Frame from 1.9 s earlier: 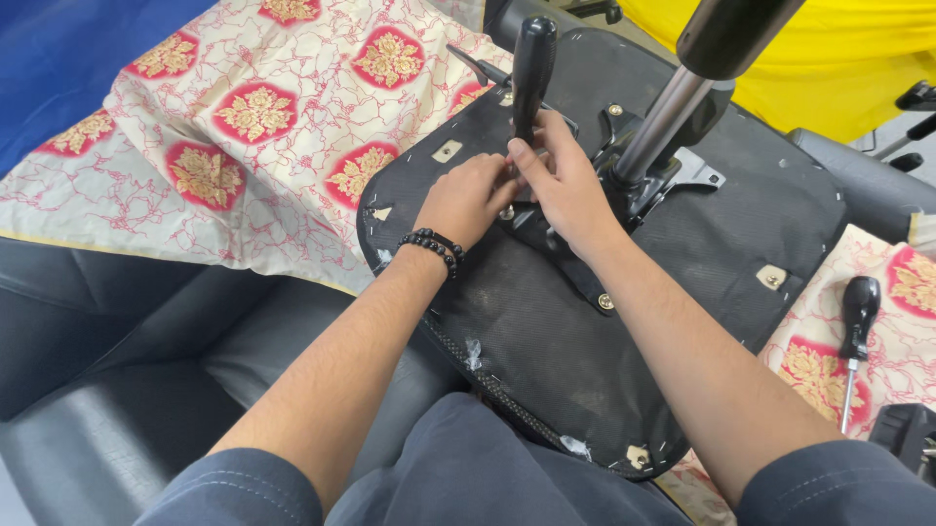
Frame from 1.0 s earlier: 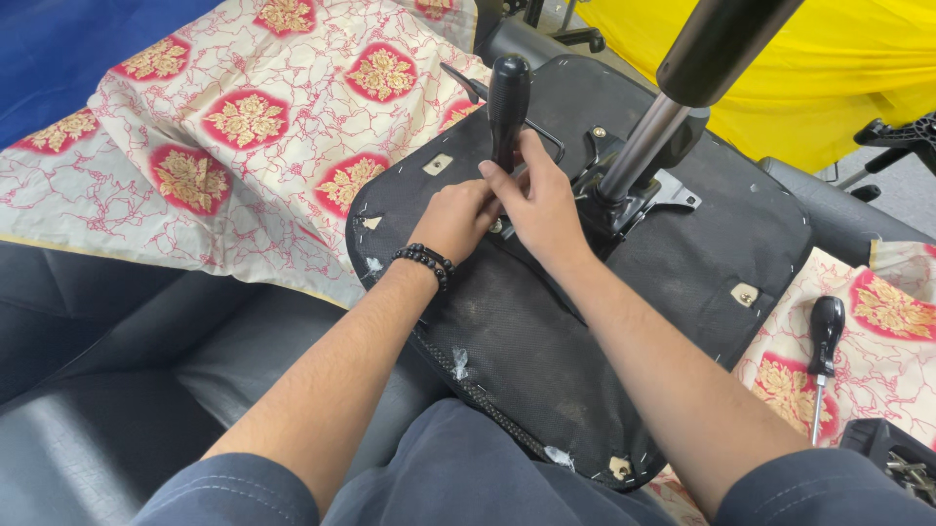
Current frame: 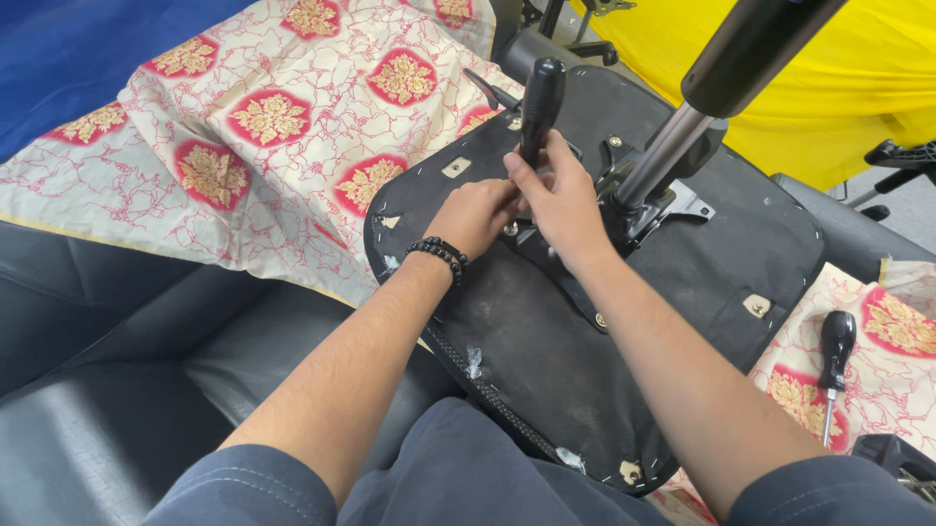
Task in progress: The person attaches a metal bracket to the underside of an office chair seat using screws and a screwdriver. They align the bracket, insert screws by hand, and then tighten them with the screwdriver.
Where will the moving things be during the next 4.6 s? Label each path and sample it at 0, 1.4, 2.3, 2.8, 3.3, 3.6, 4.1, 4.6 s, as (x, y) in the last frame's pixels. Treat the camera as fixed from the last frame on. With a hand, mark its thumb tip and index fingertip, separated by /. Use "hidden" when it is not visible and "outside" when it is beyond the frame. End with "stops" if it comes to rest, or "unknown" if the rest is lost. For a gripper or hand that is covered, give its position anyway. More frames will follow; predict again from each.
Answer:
black-handled screwdriver: (537, 126) (511, 129) (533, 124) (536, 131) (531, 133) (539, 128) (556, 132) (543, 145)
left hand: (516, 206)/(519, 196) (511, 207)/(507, 204) (516, 207)/(513, 204) (513, 213)/(510, 215) (515, 207)/(509, 205) (518, 208)/(505, 210) (520, 215)/(512, 213) (517, 216)/(513, 212)
right hand: (511, 161)/(520, 149) (498, 172)/(518, 162) (514, 170)/(510, 153) (508, 168)/(524, 153) (503, 170)/(526, 151) (515, 173)/(519, 154) (517, 171)/(547, 160) (504, 174)/(531, 155)

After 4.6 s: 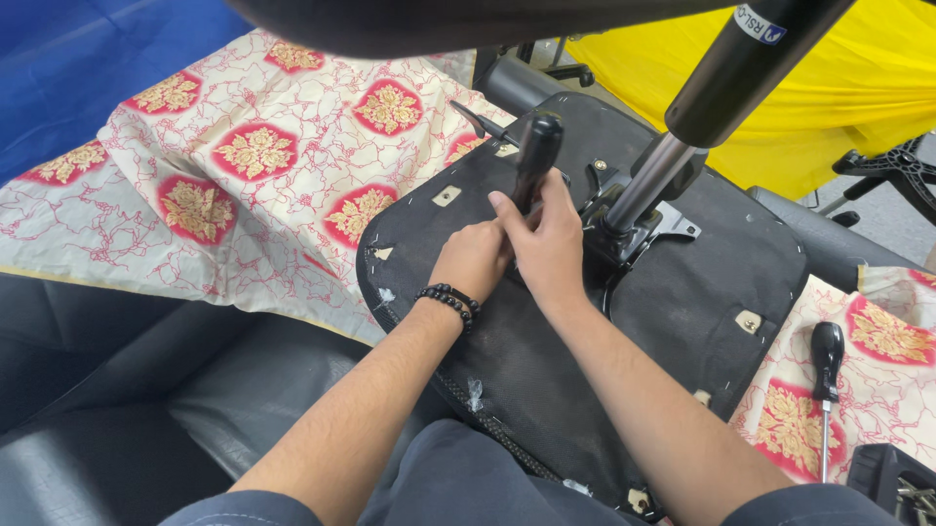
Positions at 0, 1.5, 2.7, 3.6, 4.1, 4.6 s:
black-handled screwdriver: (534, 171) (500, 157) (531, 159) (527, 154) (504, 155) (514, 160)
right hand: (497, 199)/(523, 180) (490, 199)/(503, 182) (498, 194)/(518, 181) (511, 192)/(510, 171) (499, 201)/(501, 186) (500, 193)/(504, 177)

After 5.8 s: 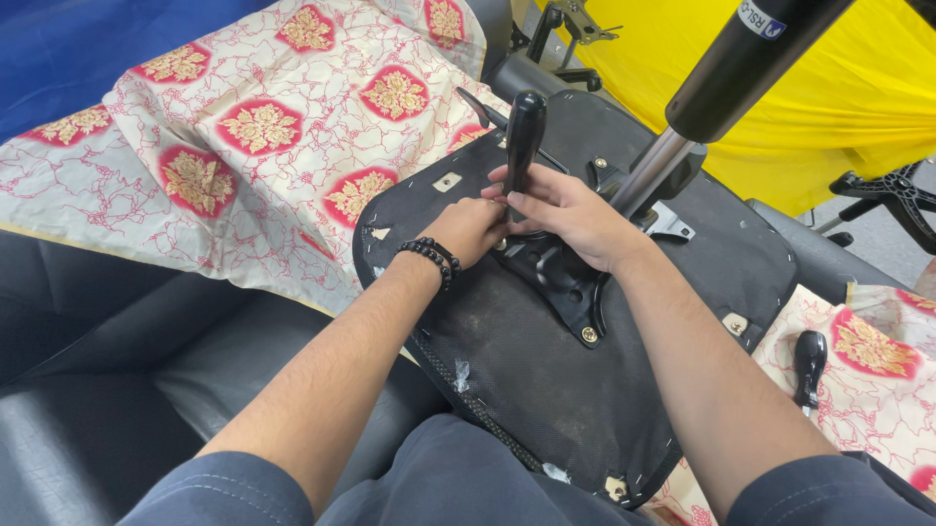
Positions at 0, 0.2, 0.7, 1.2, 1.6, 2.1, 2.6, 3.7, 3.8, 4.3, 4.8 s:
black-handled screwdriver: (522, 152) (525, 145) (519, 148) (536, 151) (534, 151) (533, 149) (536, 152) (541, 158) (550, 160) stops
left hand: (507, 228)/(501, 226) (510, 229)/(500, 226) (512, 230)/(499, 232) (513, 233)/(501, 232) (515, 233)/(507, 231) (516, 234)/(513, 229) (521, 226)/(517, 222) (521, 232)/(520, 226) stops
right hand: (511, 198)/(494, 179) (502, 192)/(507, 173) (514, 182)/(501, 174) (515, 191)/(516, 171) (505, 188)/(532, 176) (514, 193)/(518, 168) (515, 194)/(515, 168) (525, 200)/(519, 176) (527, 200)/(524, 180) (519, 202)/(525, 173) (514, 195)/(539, 182)

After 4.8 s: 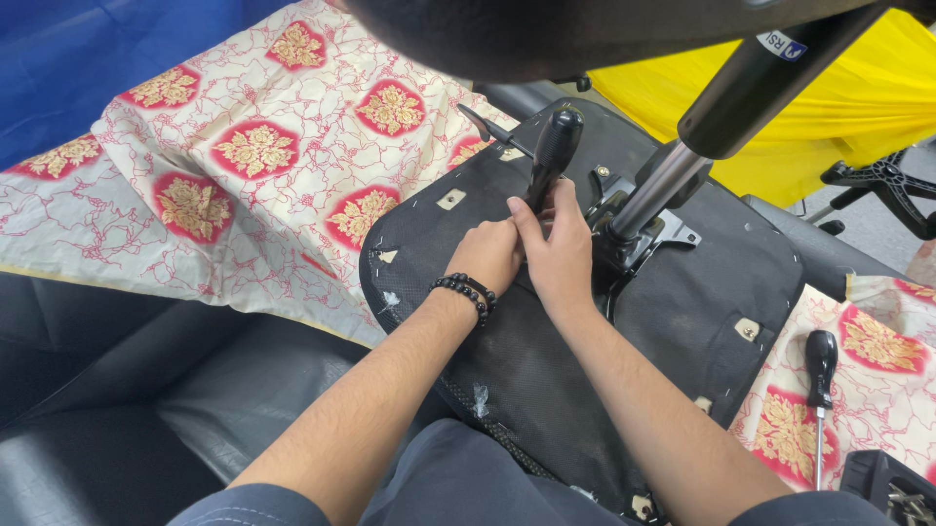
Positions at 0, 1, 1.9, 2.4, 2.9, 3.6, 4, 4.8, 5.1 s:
black-handled screwdriver: (548, 167) (526, 167) (520, 166) (528, 170) (523, 171) (536, 172) (524, 163) (536, 165) (528, 166)
right hand: (515, 202)/(538, 187) (516, 206)/(517, 185) (510, 208)/(509, 182) (507, 209)/(513, 176) (502, 211)/(507, 178) (509, 212)/(507, 194) (511, 208)/(507, 179) (507, 200)/(530, 182) (514, 204)/(509, 184)

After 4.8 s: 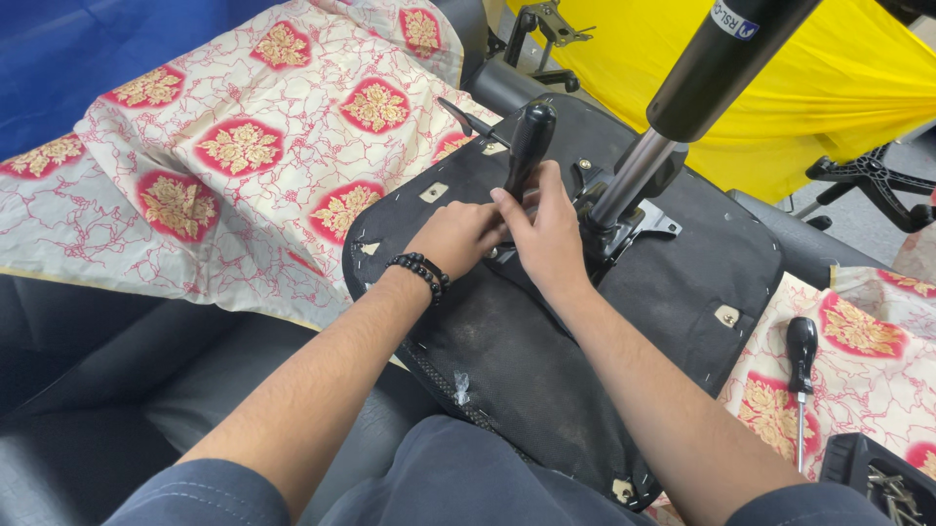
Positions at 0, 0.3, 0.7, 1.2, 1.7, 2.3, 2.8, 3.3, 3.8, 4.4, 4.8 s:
right hand: (496, 192)/(519, 175) (503, 196)/(498, 176) (498, 204)/(495, 181) (495, 203)/(491, 178) (512, 193)/(513, 166) (497, 198)/(503, 180) (504, 194)/(502, 174) (498, 199)/(498, 178) (511, 189)/(507, 163) (511, 188)/(509, 166) (508, 193)/(519, 162)

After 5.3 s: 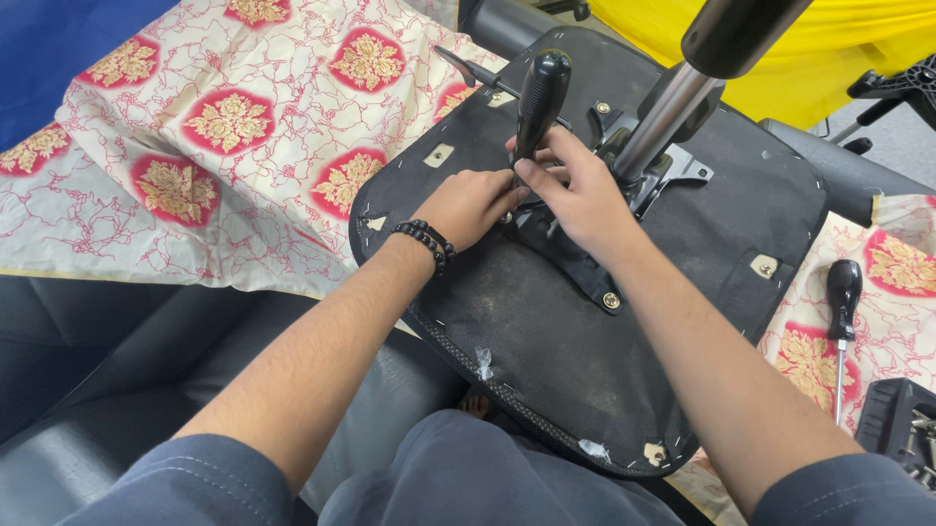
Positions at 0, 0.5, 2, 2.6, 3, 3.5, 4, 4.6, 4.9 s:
black-handled screwdriver: (535, 118) (544, 114) (553, 123) (547, 112) (544, 118) (537, 111) (551, 113) (522, 127) (553, 135)
right hand: (518, 166)/(518, 142) (522, 162)/(525, 128) (519, 164)/(528, 141) (526, 163)/(519, 132) (516, 161)/(536, 129) (517, 157)/(527, 132) (520, 159)/(542, 131) (508, 174)/(512, 142) (511, 167)/(544, 146)

